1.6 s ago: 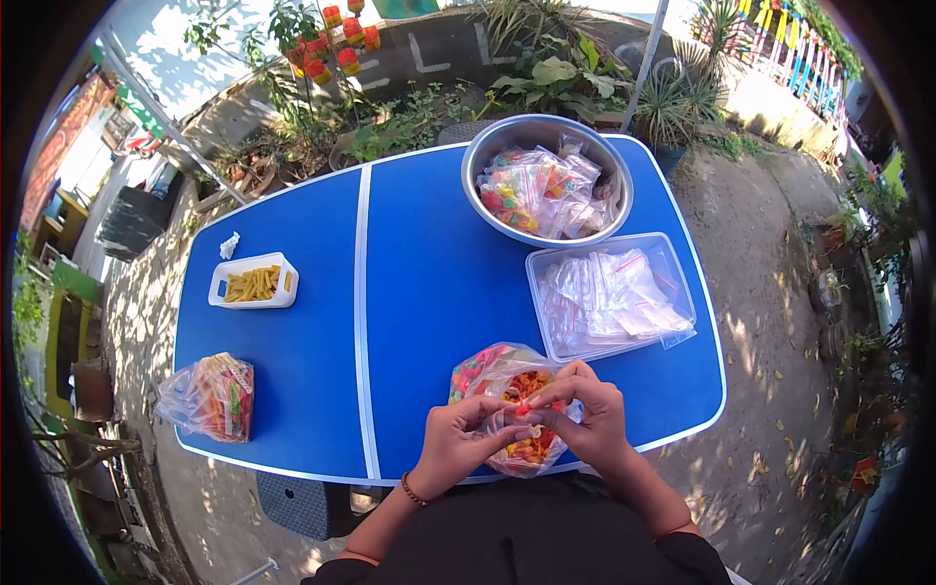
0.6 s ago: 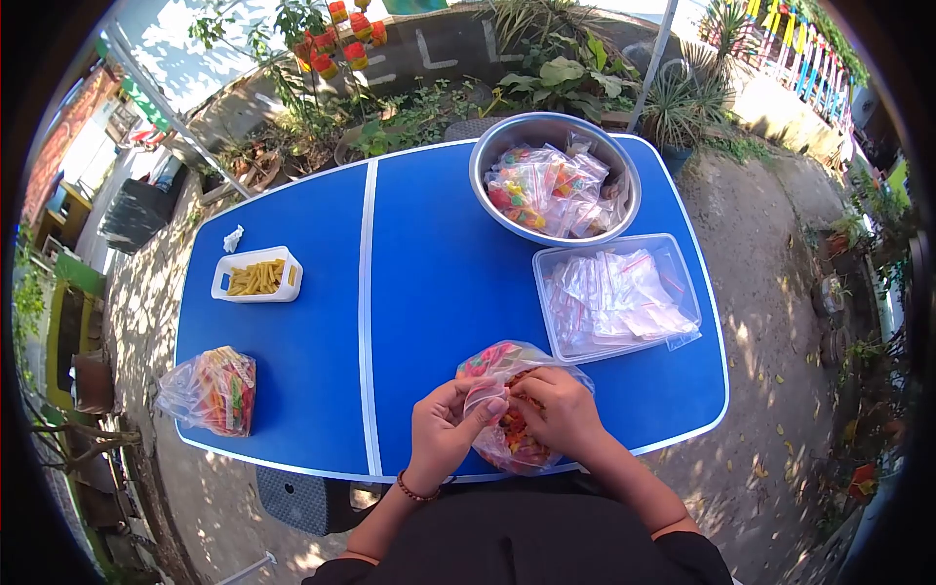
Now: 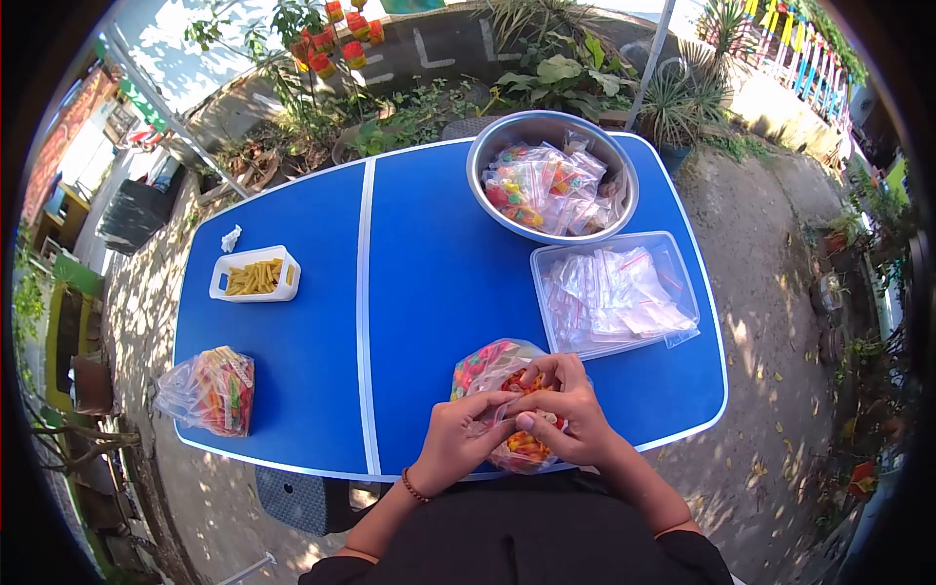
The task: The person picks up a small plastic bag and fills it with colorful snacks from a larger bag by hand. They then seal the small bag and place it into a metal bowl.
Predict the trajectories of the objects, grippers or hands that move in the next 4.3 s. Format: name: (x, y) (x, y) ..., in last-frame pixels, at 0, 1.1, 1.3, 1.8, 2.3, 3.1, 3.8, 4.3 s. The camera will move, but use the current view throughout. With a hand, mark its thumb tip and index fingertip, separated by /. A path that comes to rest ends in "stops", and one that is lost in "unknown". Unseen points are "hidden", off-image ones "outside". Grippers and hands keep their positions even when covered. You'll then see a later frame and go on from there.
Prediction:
small clear zip bag: (497, 421) (502, 418) (497, 418) (479, 397) (476, 391) (479, 395) (493, 402) (501, 409)
left hand: (517, 420)/(512, 396) (518, 422)/(512, 399) (512, 417)/(510, 395) (463, 381)/(482, 369) (455, 374)/(476, 359) (455, 378)/(480, 364) (485, 389)/(502, 378) (514, 408)/(508, 392)
right hand: (526, 411)/(519, 402) (524, 414)/(529, 405) (527, 412)/(525, 406) (516, 405)/(518, 394) (513, 417)/(516, 408) (524, 424)/(525, 408) (540, 412)/(536, 398) (551, 398)/(547, 387)

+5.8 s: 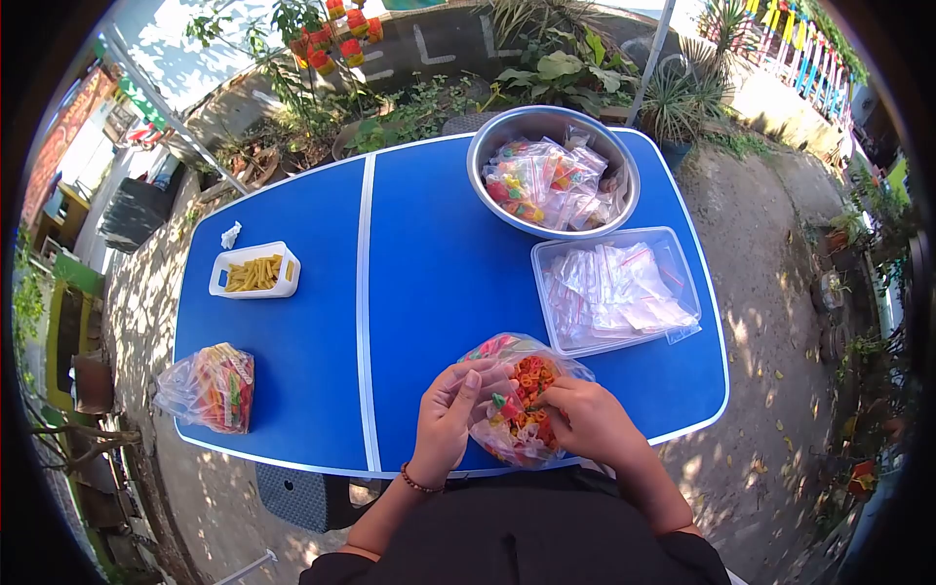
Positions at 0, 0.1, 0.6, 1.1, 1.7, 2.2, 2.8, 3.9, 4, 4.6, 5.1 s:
small clear zip bag: (488, 389) (489, 389) (494, 390) (496, 393) (509, 423) (498, 392) (486, 394) (515, 427) (515, 427) (505, 404) (516, 398)
left hand: (471, 374)/(494, 364) (470, 375)/(493, 363) (478, 376)/(499, 366) (485, 380)/(502, 369) (530, 426)/(526, 405) (477, 376)/(499, 365) (464, 372)/(489, 360) (527, 429)/(527, 412) (530, 431)/(530, 411) (485, 379)/(517, 368) (520, 415)/(524, 383)
right hand: (558, 413)/(545, 405) (563, 396)/(554, 387) (554, 395)/(550, 386) (539, 396)/(544, 388) (539, 418)/(533, 403) (556, 403)/(552, 394) (555, 395)/(558, 384) (549, 414)/(552, 400) (541, 425)/(542, 412) (548, 402)/(549, 386) (549, 393)/(547, 384)

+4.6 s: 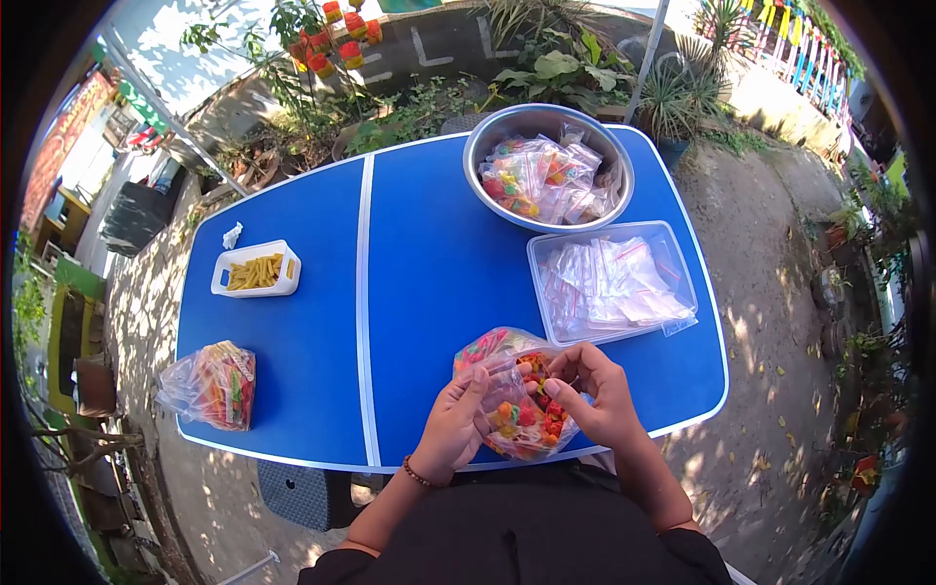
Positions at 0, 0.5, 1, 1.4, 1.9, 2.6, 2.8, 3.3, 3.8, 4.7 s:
small clear zip bag: (502, 395) (513, 388) (515, 405) (516, 404) (518, 405) (534, 341) (537, 341) (532, 339) (548, 194) (548, 194)
left hand: (481, 370)/(513, 360) (516, 406)/(521, 375) (506, 391)/(506, 385) (516, 399)/(513, 394) (516, 401)/(511, 393) (509, 378)/(504, 354) (511, 376)/(508, 352) (504, 368)/(508, 352) (472, 356)/(491, 340) (489, 368)/(495, 343)
right hand: (543, 392)/(545, 376) (544, 383)/(543, 374) (545, 400)/(548, 391) (535, 401)/(534, 394) (534, 401)/(529, 391) (541, 352)/(536, 346) (541, 355)/(537, 341) (541, 357)/(531, 340) (570, 223)/(564, 206) (584, 297)/(579, 292)

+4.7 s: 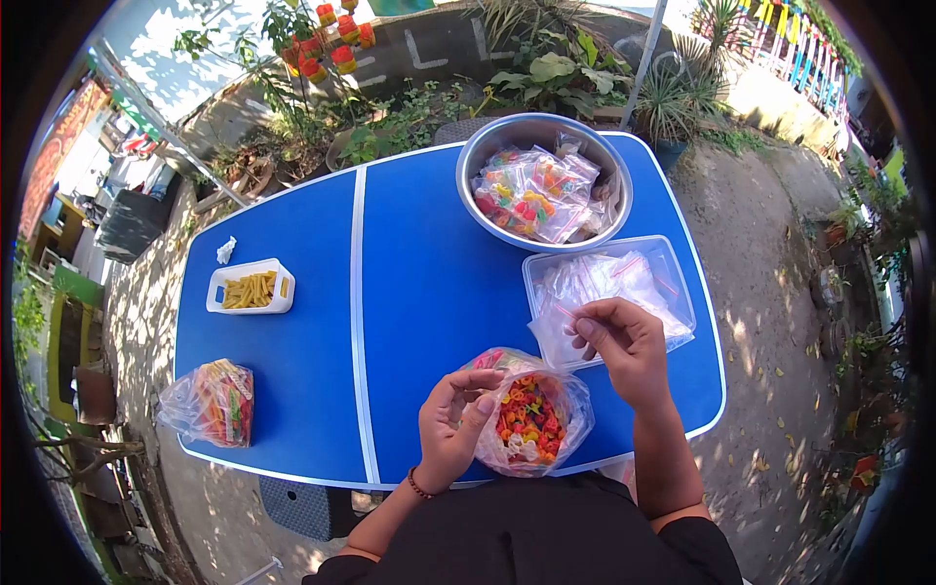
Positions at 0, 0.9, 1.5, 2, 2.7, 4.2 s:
small clear zip bag: (560, 333) (487, 411) (505, 433) (491, 407) (513, 427) (487, 408)
left hand: (483, 398)/(490, 371) (492, 408)/(494, 394) (515, 439)/(515, 409) (495, 411)/(497, 386) (521, 433)/(521, 407) (490, 402)/(498, 384)
right hand: (579, 326)/(575, 319) (540, 415)/(541, 400) (536, 426)/(527, 416) (522, 425)/(527, 413) (538, 419)/(535, 410) (562, 388)/(548, 396)

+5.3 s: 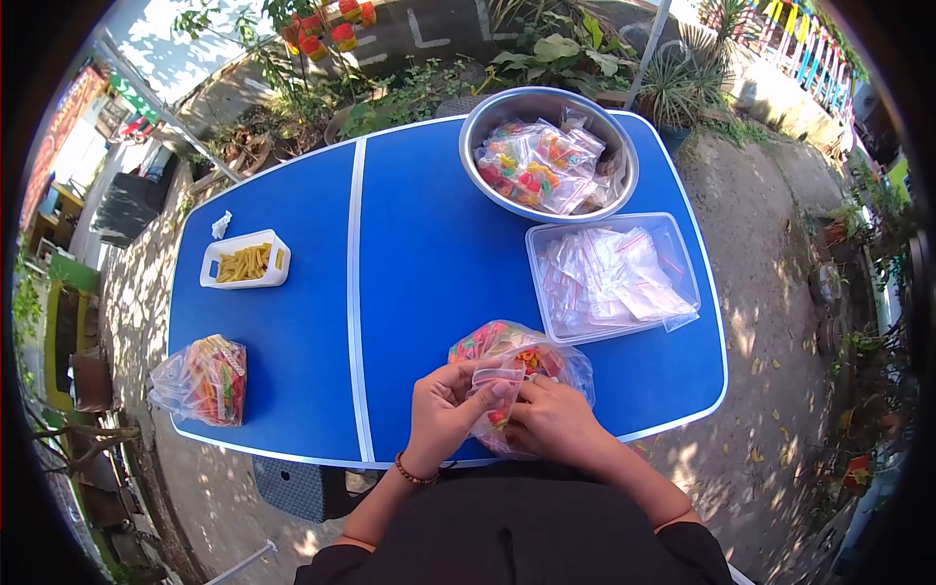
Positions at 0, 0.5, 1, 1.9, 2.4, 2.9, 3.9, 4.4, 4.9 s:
small clear zip bag: (496, 385) (517, 402) (492, 383) (475, 378) (511, 401) (493, 380) (499, 392) (491, 383) (485, 382)
left hand: (501, 387)/(498, 362) (523, 410)/(521, 380) (496, 383)/(494, 357) (461, 361)/(481, 352) (522, 407)/(525, 381) (480, 370)/(498, 352) (503, 391)/(505, 374) (492, 381)/(502, 361) (468, 362)/(490, 350)
right hand: (512, 432)/(516, 416) (550, 394)/(550, 381) (540, 383)/(530, 372) (531, 391)/(534, 381) (538, 396)/(532, 389) (537, 390)/(527, 367) (546, 382)/(548, 374) (552, 390)/(546, 375) (534, 406)/(537, 394)

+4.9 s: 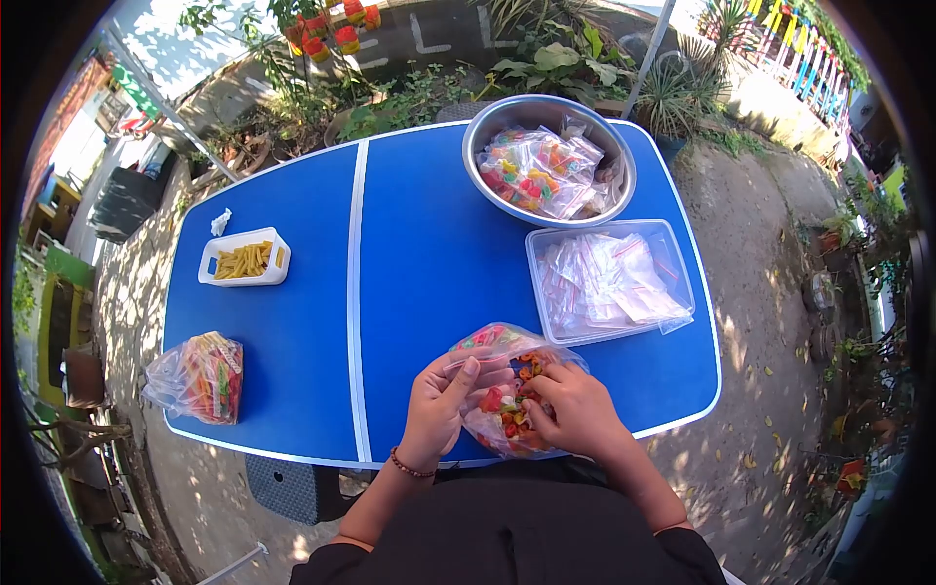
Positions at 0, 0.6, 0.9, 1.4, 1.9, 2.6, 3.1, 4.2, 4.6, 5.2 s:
small clear zip bag: (486, 380) (480, 379) (471, 380) (493, 390) (516, 407) (537, 382) (541, 376) (524, 396) (490, 389) (497, 383)
left hand: (470, 360)/(490, 350) (465, 359)/(487, 350) (452, 352)/(482, 343) (496, 384)/(507, 371) (526, 410)/(531, 390) (533, 429)/(539, 387) (522, 409)/(523, 386) (508, 388)/(520, 379) (470, 369)/(485, 351) (472, 365)/(491, 347)
right hand: (533, 406)/(535, 395) (523, 409)/(529, 394) (524, 411)/(526, 392) (558, 369)/(553, 360) (536, 407)/(537, 391) (550, 397)/(563, 353) (551, 399)/(565, 340) (549, 387)/(543, 366) (551, 393)/(545, 380) (547, 409)/(550, 398)

